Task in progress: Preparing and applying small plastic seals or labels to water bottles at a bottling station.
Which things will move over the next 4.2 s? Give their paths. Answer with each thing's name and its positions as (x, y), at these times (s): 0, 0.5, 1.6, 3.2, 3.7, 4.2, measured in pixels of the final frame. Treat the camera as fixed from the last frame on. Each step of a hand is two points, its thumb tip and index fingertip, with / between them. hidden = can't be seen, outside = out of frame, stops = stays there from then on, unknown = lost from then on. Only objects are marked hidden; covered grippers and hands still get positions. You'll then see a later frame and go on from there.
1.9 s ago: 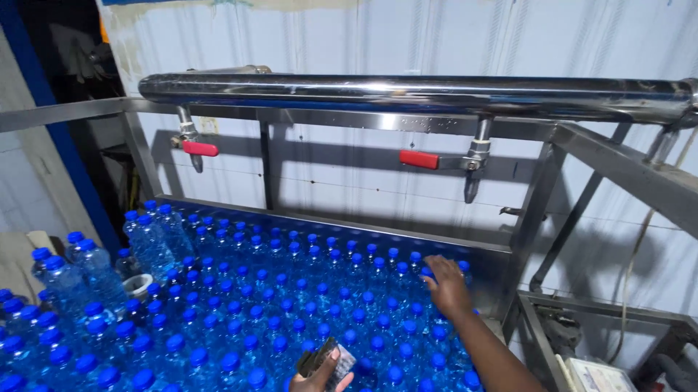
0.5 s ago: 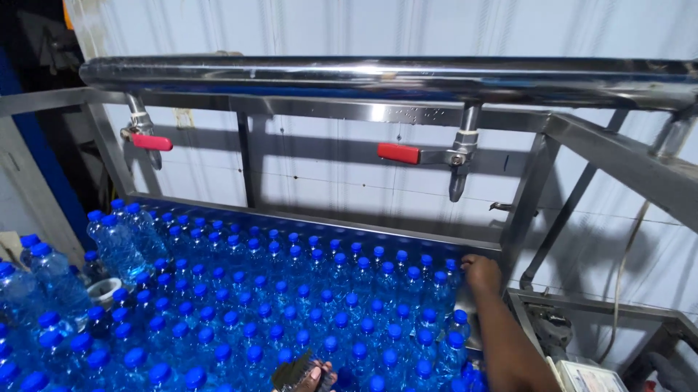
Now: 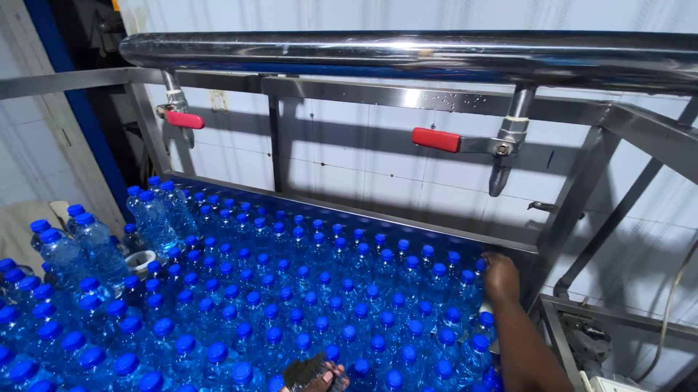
stack of clear plastic seals: hidden (309, 373) (302, 326) hidden hidden (275, 349)
right hand: (487, 257)/(481, 256) (496, 276)/(484, 243) (361, 294)/(355, 295) (462, 257)/(467, 257) (462, 271)/(458, 246) (444, 251)/(445, 233)

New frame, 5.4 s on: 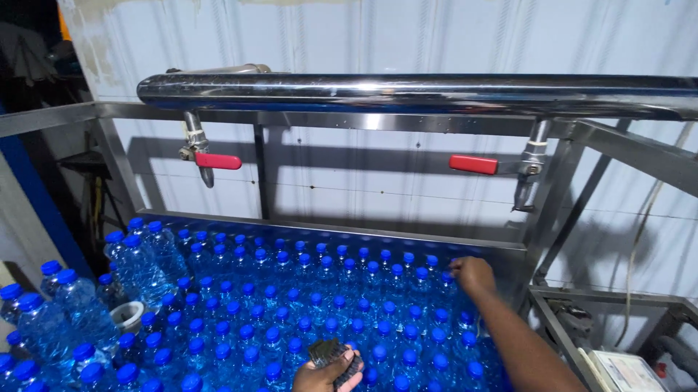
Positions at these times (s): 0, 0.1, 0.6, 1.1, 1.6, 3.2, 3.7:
stack of clear plastic seals: (334, 359) (334, 361) (329, 363) (326, 368) (321, 373) (310, 364) hidden
left hand: (347, 350)/(349, 350) (344, 351)/(349, 350) (338, 353)/(340, 362) (333, 358)/(336, 364) (327, 361)/(332, 365) (331, 355)/(328, 364) unknown
right hand: (452, 273)/(448, 268) (460, 271)/(451, 268) (464, 283)/(445, 270) (465, 270)/(460, 271) (457, 266)/(453, 264) (338, 356)/(335, 358) (444, 246)/(441, 253)

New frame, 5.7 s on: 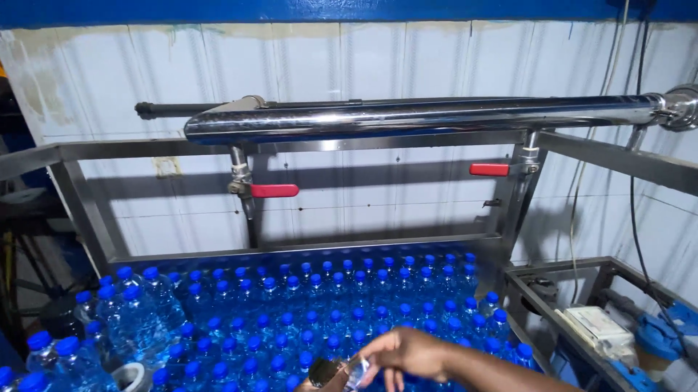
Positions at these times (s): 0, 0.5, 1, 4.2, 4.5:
stack of clear plastic seals: hidden hidden (322, 389) outside outside
right hand: (372, 356)/(356, 358) (428, 265)/(423, 271) (437, 283)/(414, 257) (399, 261)/(400, 250) (337, 358)/(324, 344)

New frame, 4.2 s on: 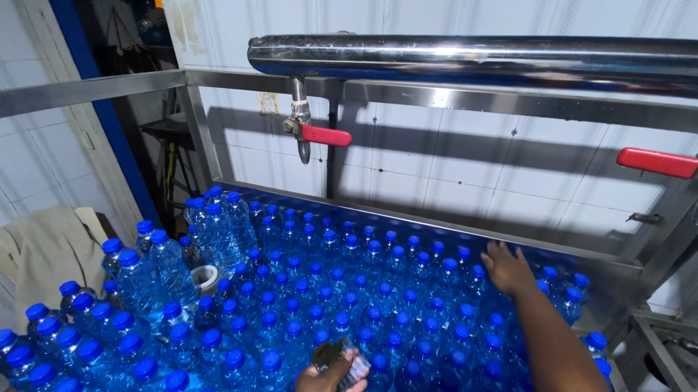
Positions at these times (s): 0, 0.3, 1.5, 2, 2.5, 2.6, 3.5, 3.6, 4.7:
stack of clear plastic seals: (339, 360) (319, 352) hidden hidden (289, 326) (285, 320) (309, 299) (307, 300) (301, 299)
right hand: (481, 254)/(487, 242) (369, 332)/(362, 312) (483, 254)/(478, 251) (462, 242)/(467, 243) (357, 265)/(357, 258) (313, 302)/(316, 286) (347, 298)/(334, 292) (405, 273)/(389, 265) (399, 273)/(402, 260)

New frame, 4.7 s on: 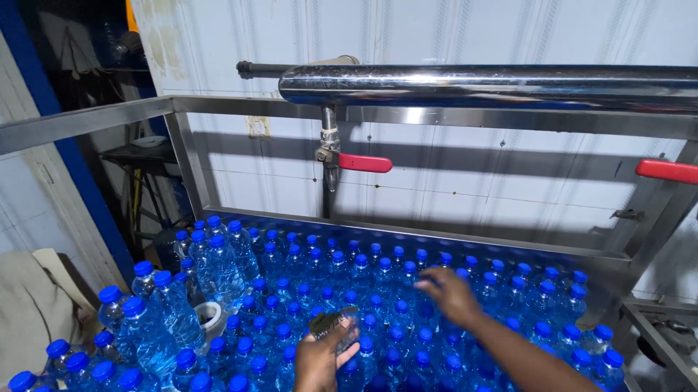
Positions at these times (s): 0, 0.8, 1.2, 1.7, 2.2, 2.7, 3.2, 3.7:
stack of clear plastic seals: (333, 327) (328, 331) (318, 339) (318, 347) (318, 340) (320, 341) (321, 351) (309, 359)
left hand: (344, 319)/(343, 317) (347, 327)/(346, 328) (336, 331)/(339, 335) (328, 338)/(334, 338) (332, 332)/(330, 330) (340, 338)/(339, 331) (338, 348)/(336, 347) (327, 357)/(329, 357)
right hand: (419, 287)/(419, 274) (357, 317)/(361, 320) (452, 272)/(445, 264) (459, 268)/(455, 259) (411, 284)/(413, 261) (346, 331)/(344, 332) (397, 281)/(391, 281) (444, 253)/(444, 248)

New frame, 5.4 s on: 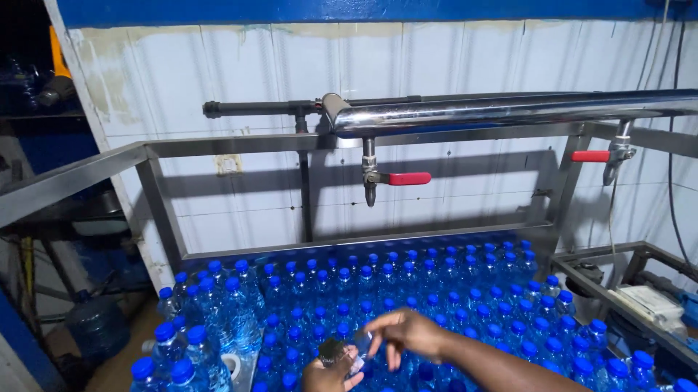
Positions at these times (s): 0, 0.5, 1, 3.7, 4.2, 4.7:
stack of clear plastic seals: (336, 354) (321, 359) (303, 366) hidden (302, 371) (304, 374)
right hand: (379, 330)/(360, 332) (430, 262)/(425, 261) (409, 276)/(414, 252) (398, 263)/(403, 251) (347, 304)/(344, 302) (327, 364)/(330, 364)

